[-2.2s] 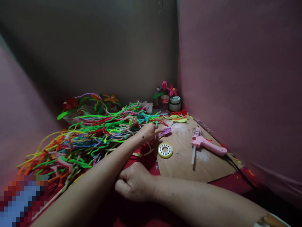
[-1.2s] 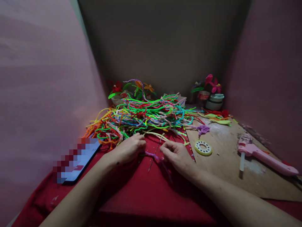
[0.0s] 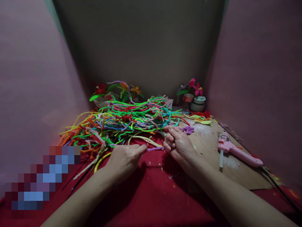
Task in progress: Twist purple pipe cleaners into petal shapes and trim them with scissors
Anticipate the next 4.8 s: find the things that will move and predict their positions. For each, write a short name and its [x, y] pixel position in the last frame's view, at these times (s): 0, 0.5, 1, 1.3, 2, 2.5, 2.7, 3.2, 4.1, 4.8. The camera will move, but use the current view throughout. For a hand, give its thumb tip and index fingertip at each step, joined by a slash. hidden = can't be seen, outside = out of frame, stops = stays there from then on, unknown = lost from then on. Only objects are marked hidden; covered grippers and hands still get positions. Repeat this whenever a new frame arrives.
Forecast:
purple pipe cleaner: [157, 149] [158, 130] [163, 141] [157, 133] [143, 147] [145, 139] [145, 140] [144, 140] [140, 139] [141, 140]
left hand: [137, 153]/[142, 154] [139, 143]/[142, 143] [143, 149]/[143, 153] [143, 149]/[142, 155] [138, 141]/[139, 143] [150, 145]/[153, 145] [147, 142]/[151, 144] [149, 144]/[151, 147] [145, 140]/[143, 141] [144, 139]/[141, 142]
right hand: [168, 125]/[167, 128] [171, 122]/[169, 121] [158, 135]/[157, 137] [158, 136]/[154, 133] [145, 157]/[148, 164] [146, 150]/[150, 161] [147, 151]/[151, 161] [145, 153]/[148, 160] [146, 149]/[146, 156] [146, 149]/[148, 149]

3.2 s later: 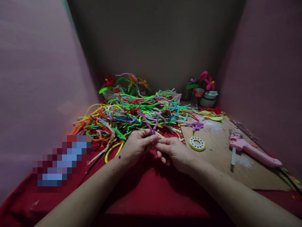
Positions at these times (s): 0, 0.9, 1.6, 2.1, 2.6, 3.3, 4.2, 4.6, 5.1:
purple pipe cleaner: [154, 132] [150, 131] [150, 132] [151, 134] [153, 139] [153, 141] [151, 139] [153, 147] [155, 139]
left hand: [159, 136]/[160, 139] [154, 132]/[152, 133] [153, 130]/[150, 133] [154, 131]/[151, 134] [155, 132]/[152, 135] [152, 141]/[158, 141] [152, 141]/[155, 135] [159, 142]/[152, 151] [153, 141]/[154, 143]
right hand: [154, 144]/[157, 151] [154, 141]/[154, 148] [155, 141]/[156, 141] [153, 144]/[154, 147] [153, 144]/[153, 149] [155, 146]/[159, 151] [159, 141]/[159, 148] [159, 147]/[156, 151] [156, 143]/[157, 149]

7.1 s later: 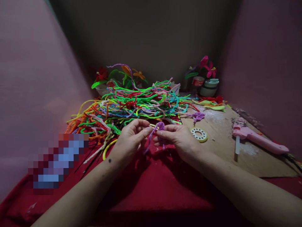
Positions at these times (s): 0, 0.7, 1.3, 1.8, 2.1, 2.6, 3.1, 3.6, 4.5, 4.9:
purple pipe cleaner: [159, 129] [161, 129] [166, 127] [167, 127] [165, 131] [164, 134] [157, 133] stops
left hand: [155, 129]/[152, 128] [162, 142]/[160, 151] [161, 136]/[164, 145] [155, 139]/[162, 132] [160, 145]/[162, 137] [159, 144]/[164, 146] [153, 142]/[153, 144] [154, 145]/[154, 147] [156, 145]/[162, 141] [160, 139]/[155, 141]
right hand: [156, 133]/[156, 135] [157, 133]/[156, 134] [163, 126]/[167, 124] [166, 124]/[169, 123] [163, 128]/[164, 127] [159, 133]/[160, 133] [156, 139]/[157, 141] [156, 141]/[158, 142] [155, 139]/[158, 143] [157, 138]/[158, 141]

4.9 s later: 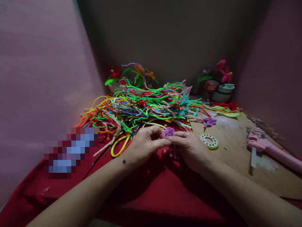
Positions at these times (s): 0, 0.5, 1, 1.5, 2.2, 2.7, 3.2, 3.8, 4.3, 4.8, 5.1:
purple pipe cleaner: [168, 133] [171, 132] [171, 133] [173, 137] [167, 128] [169, 128] [169, 130] [172, 133] [171, 139] [170, 142] [169, 139]
left hand: [171, 141]/[165, 142] [171, 144]/[169, 137] [173, 148]/[170, 143] [171, 143]/[170, 148] [162, 132]/[161, 137] [166, 139]/[165, 138] [168, 141]/[168, 137] [173, 139]/[170, 142] [170, 141]/[167, 148] [166, 142]/[164, 147] [171, 143]/[166, 143]
right hand: [167, 139]/[168, 143] [170, 136]/[171, 141] [171, 136]/[171, 139] [174, 127]/[170, 134] [167, 136]/[166, 140] [172, 131]/[173, 136] [168, 137]/[168, 142] [173, 128]/[168, 133] [173, 128]/[172, 134] [173, 129]/[171, 135] [171, 130]/[168, 136]

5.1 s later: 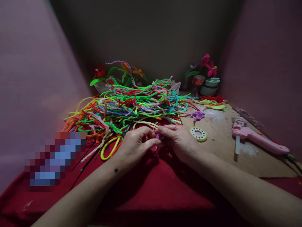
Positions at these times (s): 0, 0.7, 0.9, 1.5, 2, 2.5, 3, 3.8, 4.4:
scissors with yellow and red handles: [115, 144] [115, 144] [115, 144] hidden hidden hidden [138, 155] [141, 156] [141, 156]
left hand: [160, 140]/[156, 141] [157, 137]/[153, 143] [156, 136]/[152, 143] [141, 130]/[140, 132] unknown
right hand: [159, 127]/[157, 133] [159, 131]/[158, 130] [157, 134]/[158, 130] [161, 129]/[162, 131] [162, 129]/[165, 130] [162, 131]/[164, 132] [162, 130]/[163, 133] [162, 132]/[163, 133] [162, 132]/[163, 133]

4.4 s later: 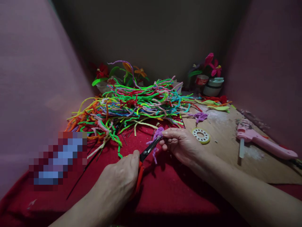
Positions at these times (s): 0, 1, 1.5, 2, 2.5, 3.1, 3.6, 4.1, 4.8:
purple pipe cleaner: [158, 134] [159, 136] [157, 138] [156, 141] [155, 139] [154, 138] [153, 138] [154, 140] [156, 135]
scissors with yellow and red handles: [142, 158] [140, 162] [117, 144] [109, 151] stops
left hand: [129, 166]/[137, 157] [125, 169]/[135, 157] [117, 148]/[115, 149] [156, 148]/[150, 157] [155, 145]/[150, 155] [154, 140]/[151, 144] [154, 144]/[154, 145] [154, 142]/[153, 145] [156, 141]/[154, 141]
right hand: [164, 134]/[165, 136] [164, 135]/[166, 136] [162, 136]/[166, 138] [158, 136]/[156, 138] [156, 136]/[156, 140] [154, 143]/[152, 151] [156, 143]/[156, 145] [154, 142]/[157, 148] [153, 140]/[154, 145]

